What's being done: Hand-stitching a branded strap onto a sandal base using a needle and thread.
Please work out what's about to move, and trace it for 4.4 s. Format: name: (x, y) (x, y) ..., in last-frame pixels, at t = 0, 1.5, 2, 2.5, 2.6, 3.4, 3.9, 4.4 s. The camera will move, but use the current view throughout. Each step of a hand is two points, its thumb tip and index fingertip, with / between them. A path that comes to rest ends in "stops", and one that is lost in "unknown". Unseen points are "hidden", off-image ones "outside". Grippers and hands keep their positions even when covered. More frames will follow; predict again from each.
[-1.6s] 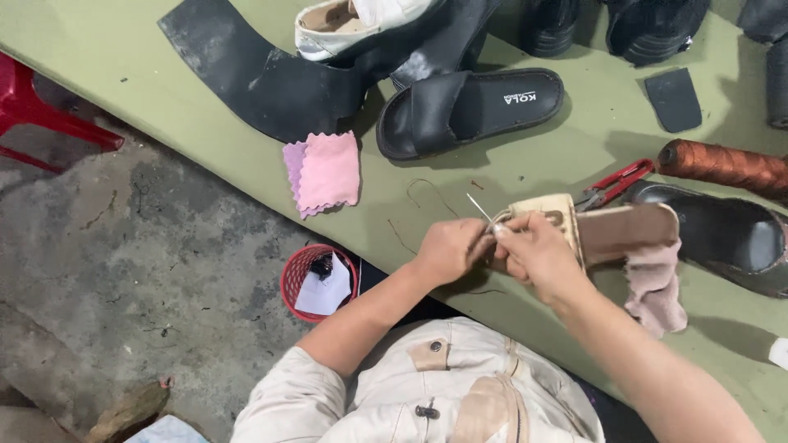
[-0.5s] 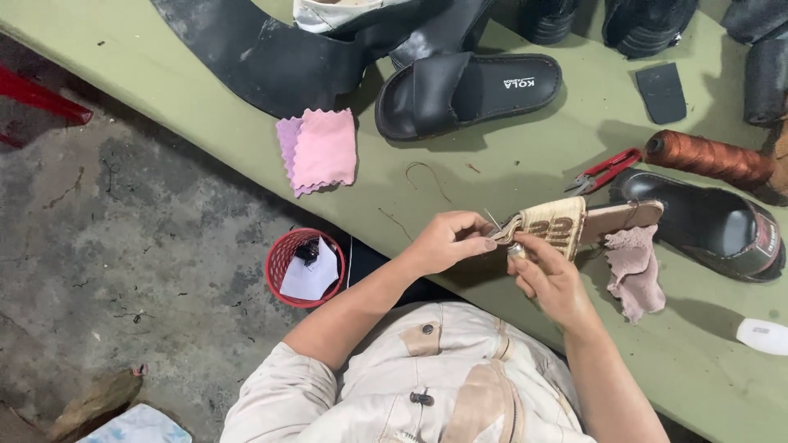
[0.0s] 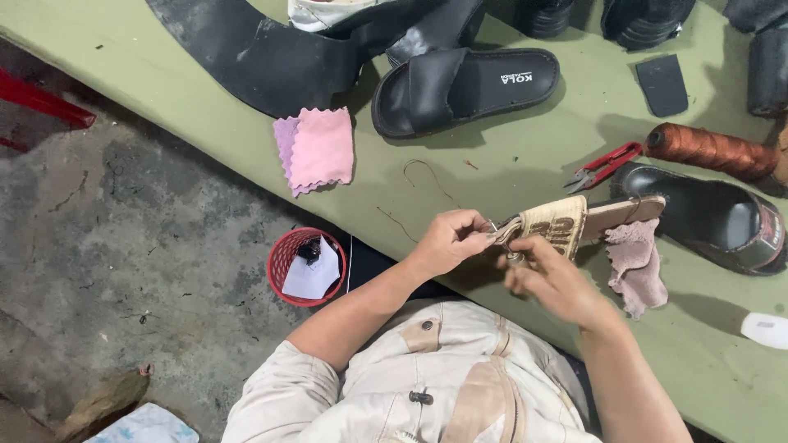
brown sandal with cream branded strap: (574, 225) (570, 226) (572, 223) (567, 229) (566, 225) (563, 215) (562, 214) (554, 206)
wooden-handled stitching awl: (515, 257) (509, 246) (514, 240) (531, 270) (528, 262) (519, 239) (516, 234) (506, 225)
left hand: (489, 233)/(486, 237) (491, 241)/(479, 243) (500, 258)/(481, 214) (496, 240)/(486, 234) (493, 238)/(485, 230) (495, 225)/(486, 219) (495, 220)/(482, 222) (487, 220)/(474, 217)
right hand: (517, 275)/(508, 250) (513, 257)/(503, 215) (515, 248)/(507, 207) (527, 292)/(547, 272) (526, 283)/(547, 263) (523, 258)/(534, 251) (517, 249)/(537, 246) (505, 245)/(522, 233)

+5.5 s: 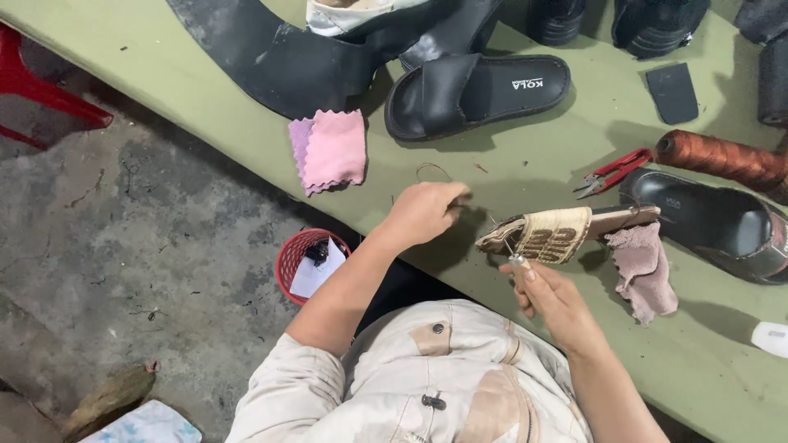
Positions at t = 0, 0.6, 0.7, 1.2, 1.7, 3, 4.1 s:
strand of brown stitching thread: (465, 206) (477, 219) (478, 222) (460, 218) (444, 194) (455, 191) (456, 193)
left hand: (456, 211)/(466, 195) (472, 216)/(473, 216) (473, 219)/(472, 221) (465, 232)/(470, 206) (481, 231)/(484, 232) (482, 228)/(490, 226) (482, 242)/(488, 228)
right hand: (529, 270)/(508, 277) (521, 280)/(523, 268) (524, 276)/(522, 268) (529, 275)/(518, 258) (518, 285)/(527, 265) (516, 280)/(520, 264) (493, 239)/(503, 248)

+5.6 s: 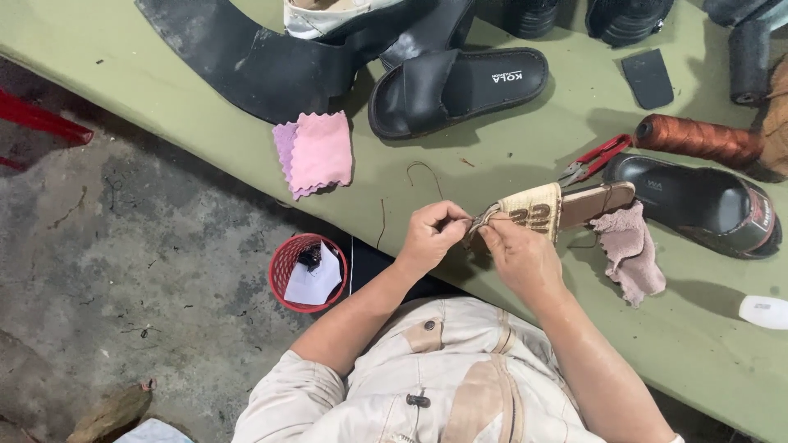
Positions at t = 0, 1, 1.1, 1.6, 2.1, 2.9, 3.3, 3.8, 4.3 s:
brown sandal with cream branded strap: (548, 210) (546, 211) (546, 209) (548, 217) (544, 215) (538, 201) (537, 206) (528, 205) (530, 203)
wooden-handled stitching awl: hidden hidden hidden hidden hidden (491, 224) (488, 230) (519, 256) (495, 230)
strand of brown stitching thread: (438, 188) (438, 184) (437, 182) (440, 186) (438, 184) (432, 169) (427, 170) stops
left hand: (467, 220)/(471, 222) (471, 215)/(470, 215) (475, 213)/(475, 212) (474, 222)/(486, 221) (469, 225)/(476, 230) (466, 198)/(466, 195) (462, 197)/(463, 194) (454, 188)/(456, 190) (456, 189)/(458, 194)
right hand: (485, 231)/(490, 235) (484, 231)/(493, 231) (486, 228)/(491, 229) (490, 236)/(497, 243) (487, 237)/(489, 247) (476, 231)/(485, 225) (474, 236)/(485, 224) (513, 257)/(506, 254) (490, 242)/(492, 218)

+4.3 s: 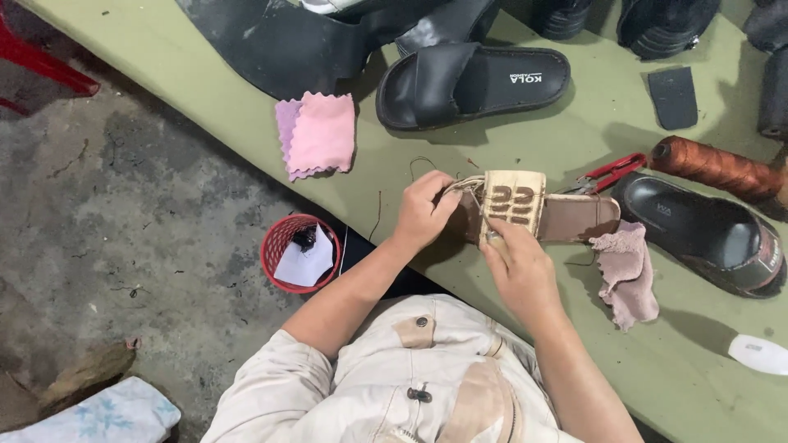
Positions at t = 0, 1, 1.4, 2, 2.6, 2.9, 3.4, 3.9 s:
wooden-handled stitching awl: (491, 235) (493, 222) (484, 208) (486, 213) (485, 224) (485, 227) (483, 228) (480, 234)
strand of brown stitching thread: (427, 162) (429, 164) (429, 164) (429, 164) (447, 187) (447, 192) (453, 186) (457, 192)
left hand: (457, 188)/(458, 194) (464, 205)/(461, 197) (463, 196)/(460, 192) (461, 194)/(458, 190) (440, 182)/(438, 170) (439, 185)/(444, 185) (443, 186)/(443, 183) (456, 187)/(457, 182)
right hand: (484, 246)/(490, 223) (513, 242)/(498, 220) (491, 229)/(490, 206) (481, 223)/(484, 201) (483, 232)/(491, 221) (478, 237)/(492, 219) (471, 239)/(497, 222) (481, 239)/(484, 232)

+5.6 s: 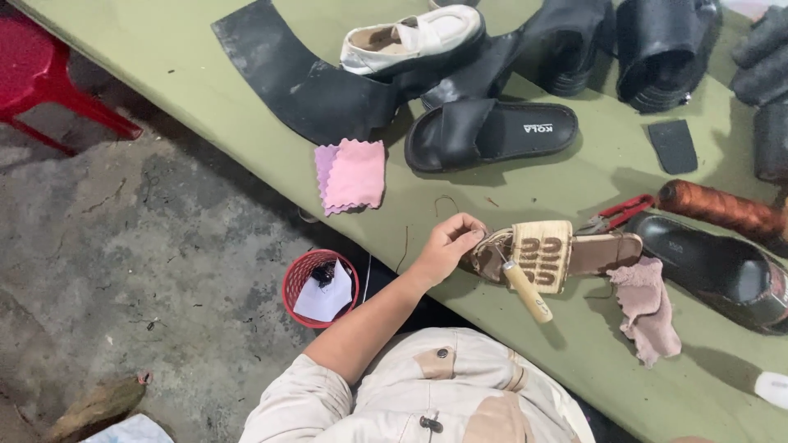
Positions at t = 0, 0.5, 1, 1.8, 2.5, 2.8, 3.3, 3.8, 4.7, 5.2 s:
strand of brown stitching thread: (456, 207) (454, 207) (457, 205) (482, 230) (480, 231) (479, 232) (482, 238) (483, 239) (482, 238) (486, 234)
left hand: (482, 234)/(483, 237) (484, 233)/(483, 239) (485, 233)/(485, 237) (476, 228)/(478, 231) (473, 220)/(474, 225) (470, 224)/(472, 228) (475, 227)/(476, 231) (476, 231)/(477, 235) (472, 232)/(472, 234) (480, 229)/(481, 229)

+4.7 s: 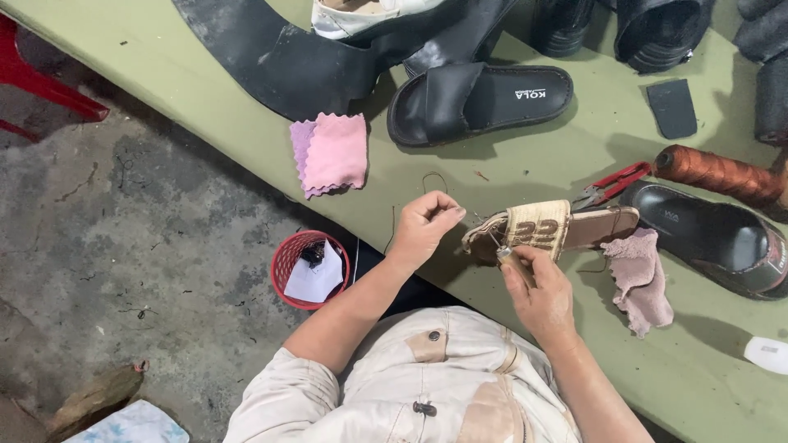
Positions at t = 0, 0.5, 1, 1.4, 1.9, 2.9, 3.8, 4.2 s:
wooden-handled stitching awl: (504, 253) (504, 254) (502, 253) (502, 254) (501, 251) hidden (493, 233) (492, 241)
strand of brown stitching thread: (469, 218) (473, 212) (479, 226) (441, 194) (445, 180) (459, 183) (457, 175) (458, 176)
left hand: (459, 210)/(459, 213) (468, 207)/(469, 207) (473, 221)/(471, 222) (459, 223)/(465, 226) (476, 226)/(469, 227) (470, 230)/(486, 225) (469, 201)/(473, 198) (471, 201)/(473, 200)
right hand: (506, 267)/(517, 252) (506, 268)/(516, 253) (504, 268)/(515, 254) (506, 266)/(513, 252) (495, 258)/(497, 240) (493, 236)/(503, 251) (488, 239)/(489, 244) (492, 242)/(480, 248)

